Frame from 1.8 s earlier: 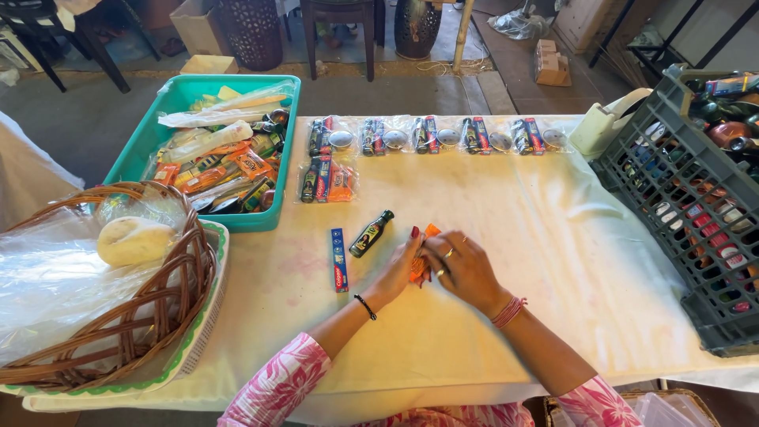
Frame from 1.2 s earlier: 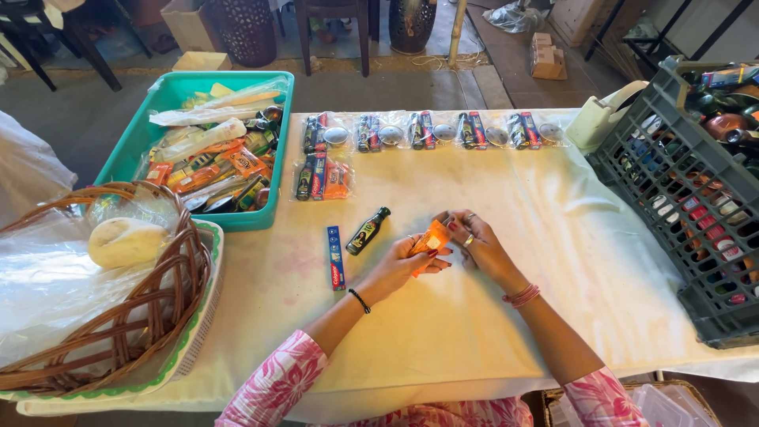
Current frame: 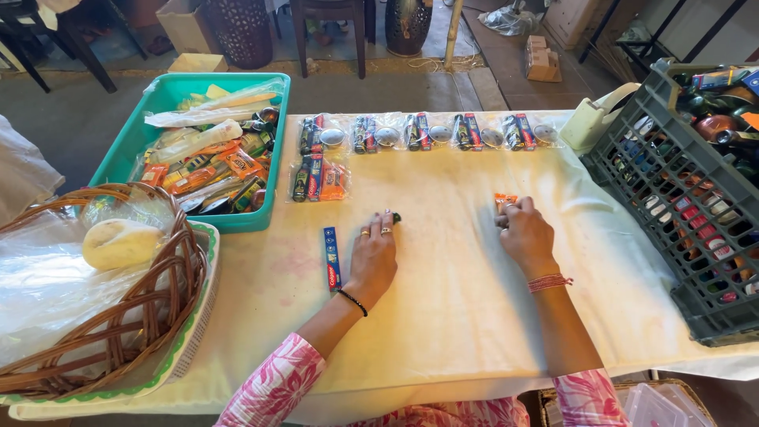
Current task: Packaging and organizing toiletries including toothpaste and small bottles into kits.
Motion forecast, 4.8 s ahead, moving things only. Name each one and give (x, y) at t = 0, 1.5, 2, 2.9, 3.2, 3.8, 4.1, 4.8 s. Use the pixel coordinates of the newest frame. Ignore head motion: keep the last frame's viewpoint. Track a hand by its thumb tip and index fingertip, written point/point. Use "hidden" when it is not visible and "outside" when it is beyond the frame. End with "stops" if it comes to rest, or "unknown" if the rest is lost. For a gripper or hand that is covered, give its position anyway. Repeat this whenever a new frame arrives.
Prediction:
small dark green bottle: (382, 228) (441, 251) (420, 247) (429, 237) (424, 235) (426, 237) (424, 238) (437, 230)
small pinkish-brown cloth: (503, 221) (444, 222) (434, 217) (424, 228) (430, 223) (439, 220) (433, 219) (428, 236)
left hand: (384, 246)/(385, 211) (440, 266)/(429, 223) (425, 252)/(429, 241) (426, 256)/(427, 228) (424, 255)/(418, 223) (426, 254)/(418, 222) (425, 253)/(423, 228) (432, 260)/(436, 251)
right hand: (506, 227)/(503, 216) (457, 219)/(453, 224) (432, 246)/(422, 232) (441, 240)/(435, 232) (438, 236)/(429, 223) (451, 234)/(444, 221) (445, 232)/(440, 215) (440, 252)/(431, 240)

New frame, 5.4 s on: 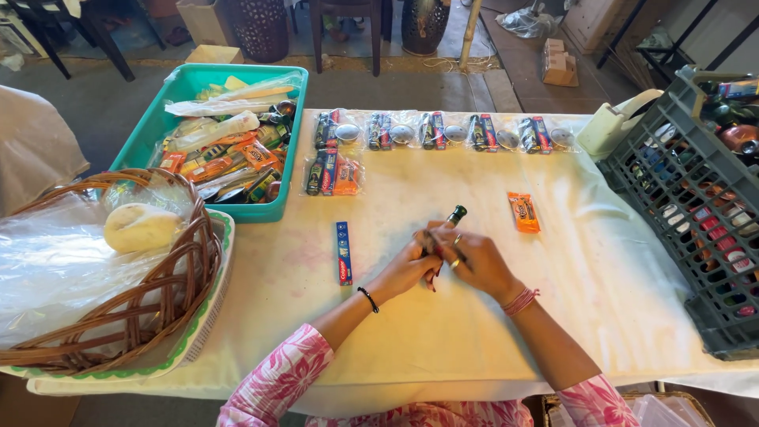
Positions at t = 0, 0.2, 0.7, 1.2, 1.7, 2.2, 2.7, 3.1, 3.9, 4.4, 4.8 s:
small dark green bottle: (445, 230) (440, 234) (429, 230) (430, 223) (434, 215) (436, 218) (431, 226) (436, 224) (433, 233) (432, 226) (434, 232)
small pinkish-brown cloth: (434, 234) (453, 216) (439, 219) (429, 220) (433, 217) (436, 214) (439, 213) (434, 223) (447, 217) (431, 225) (438, 222)
left hand: (441, 258)/(439, 259) (437, 246)/(440, 245) (423, 239)/(425, 242) (420, 232)/(429, 243) (425, 237)/(434, 240) (429, 245)/(433, 245) (418, 234)/(427, 234) (420, 227)/(428, 238) (439, 250)/(437, 241) (417, 231)/(427, 249) (418, 227)/(432, 243)
right hand: (444, 248)/(438, 235) (462, 230)/(456, 215) (447, 238)/(441, 216) (436, 247)/(424, 220) (438, 239)/(428, 223) (439, 234)/(430, 217) (447, 235)/(440, 212) (438, 245)/(432, 227) (447, 242)/(441, 219) (436, 253)/(425, 228) (443, 247)/(438, 236)

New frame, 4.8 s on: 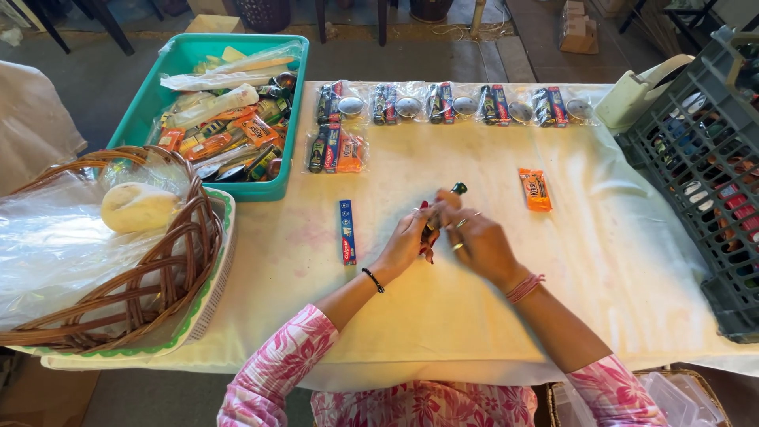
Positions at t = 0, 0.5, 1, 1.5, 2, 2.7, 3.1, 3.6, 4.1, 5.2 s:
small dark green bottle: (440, 212) (440, 218) (440, 211) (441, 204) (440, 217) (457, 228) (444, 223) (423, 206) (429, 217) (437, 215)
small pinkish-brown cloth: (445, 202) (456, 199) (454, 198) (439, 210) (453, 202) (481, 200) (470, 197) (471, 206) (459, 217) (451, 205)
left hand: (424, 207)/(438, 224) (426, 212)/(438, 211) (440, 228)/(438, 211) (410, 201)/(437, 227) (427, 202)/(437, 227) (461, 243)/(457, 230) (441, 219)/(453, 214) (431, 214)/(421, 195) (439, 223)/(431, 212) (429, 212)/(437, 195)
right hand: (450, 228)/(444, 216) (457, 224)/(449, 200) (458, 224)/(451, 199) (447, 238)/(436, 215) (448, 229)/(439, 202) (487, 194)/(477, 196) (474, 205)/(470, 202) (476, 203)/(468, 207) (469, 204)/(455, 209) (453, 227)/(445, 208)

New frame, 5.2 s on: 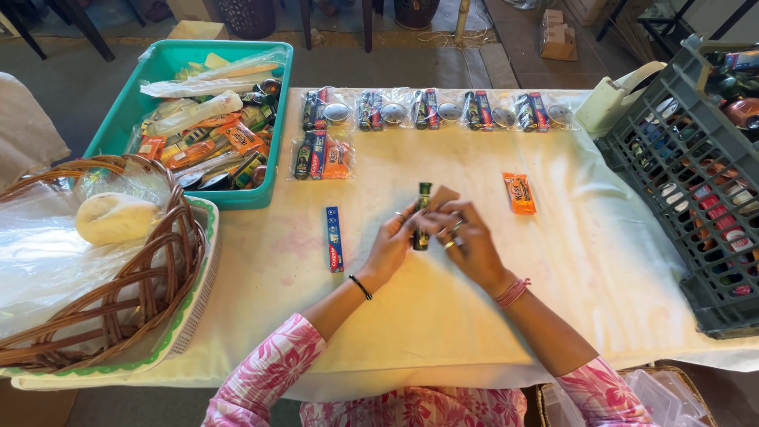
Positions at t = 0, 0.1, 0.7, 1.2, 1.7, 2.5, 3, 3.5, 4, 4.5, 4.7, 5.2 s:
small dark green bottle: (422, 219) (413, 200) (425, 188) (420, 215) (402, 209) (386, 206) (398, 209) (389, 203) (402, 210) (402, 212) (398, 209) (393, 209)
small pinkish-brown cloth: (435, 210) (423, 213) (420, 223) (453, 221) (447, 220) (437, 225) (445, 220) (432, 215) (442, 231) (442, 222) stops
left hand: (415, 217)/(423, 199) (412, 215)/(420, 199) (409, 215)/(418, 208) (433, 231)/(429, 212) (418, 215)/(410, 197) (393, 192)/(393, 197) (413, 211)/(408, 207) (412, 217)/(404, 196) (425, 228)/(409, 215) (421, 230)/(413, 223) (421, 222)/(410, 214) (407, 229)/(407, 216)
right hand: (438, 232)/(430, 213) (432, 246)/(413, 223) (439, 244)/(410, 215) (466, 208)/(453, 199) (488, 197)/(475, 196) (461, 224)/(451, 222) (461, 224)/(454, 210) (449, 227)/(445, 205) (453, 219)/(444, 218) (471, 233)/(447, 208) (460, 222)/(446, 210) (469, 222)/(454, 220)

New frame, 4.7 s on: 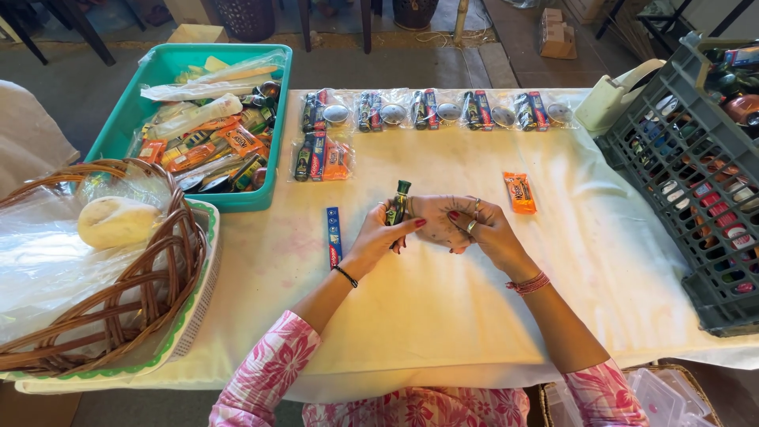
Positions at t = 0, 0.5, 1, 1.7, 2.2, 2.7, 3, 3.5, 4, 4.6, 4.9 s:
small dark green bottle: (397, 209) (392, 208) (402, 209) (425, 211) (428, 210) (425, 221) (427, 211) (423, 225) (427, 215) (430, 219) (426, 222)
small pinkish-brown cloth: (440, 221) (437, 221) (462, 213) (421, 236) (417, 225) (428, 209) (421, 223) (439, 205) (448, 216) (425, 225) (433, 217)
left hand: (420, 222)/(409, 213) (406, 229)/(407, 216) (409, 233)/(416, 200) (424, 246)/(432, 222) (430, 246)/(435, 219) (427, 242)/(434, 219) (420, 238)/(433, 216) (435, 247)/(437, 230) (430, 234)/(433, 204) (433, 245)/(435, 249) (435, 238)/(436, 223)
right hand: (459, 221)/(445, 209) (468, 220)/(453, 219) (466, 213)/(473, 190) (440, 247)/(415, 231) (432, 240)/(414, 221) (456, 227)/(432, 197) (449, 243)/(415, 221) (462, 226)/(439, 200) (468, 231)/(442, 209) (437, 242)/(422, 222) (453, 232)/(434, 209)

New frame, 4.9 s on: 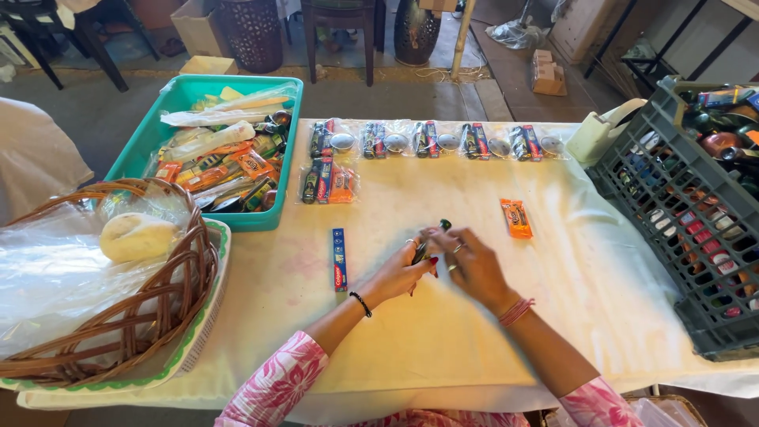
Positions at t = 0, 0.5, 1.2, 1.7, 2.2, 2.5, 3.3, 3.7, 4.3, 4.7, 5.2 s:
small dark green bottle: (426, 244) (422, 231) (431, 249) (426, 240) (402, 231) (412, 233) (403, 234) (422, 243) (429, 241) (432, 238) (485, 218)
small pinkish-brown cloth: (433, 240) (420, 247) (449, 241) (462, 233) (430, 242) (445, 245) (447, 242) (439, 238) (479, 217) (447, 249) (499, 222)
left hand: (434, 260)/(436, 246) (426, 255)/(428, 241) (434, 256)/(429, 263) (424, 243)/(435, 240) (405, 234)/(402, 229) (419, 243)/(411, 230) (390, 227)/(405, 235) (435, 259)/(432, 248) (423, 257)/(431, 245) (442, 269)/(411, 216) (401, 225)/(386, 228)
right hand: (452, 254)/(434, 232) (442, 265)/(418, 244) (455, 240)/(447, 217) (469, 227)/(465, 219) (436, 261)/(431, 244) (442, 244)/(440, 231) (450, 241)/(439, 237) (440, 250)/(434, 229) (480, 215)/(481, 212) (437, 253)/(433, 235) (476, 230)/(496, 211)

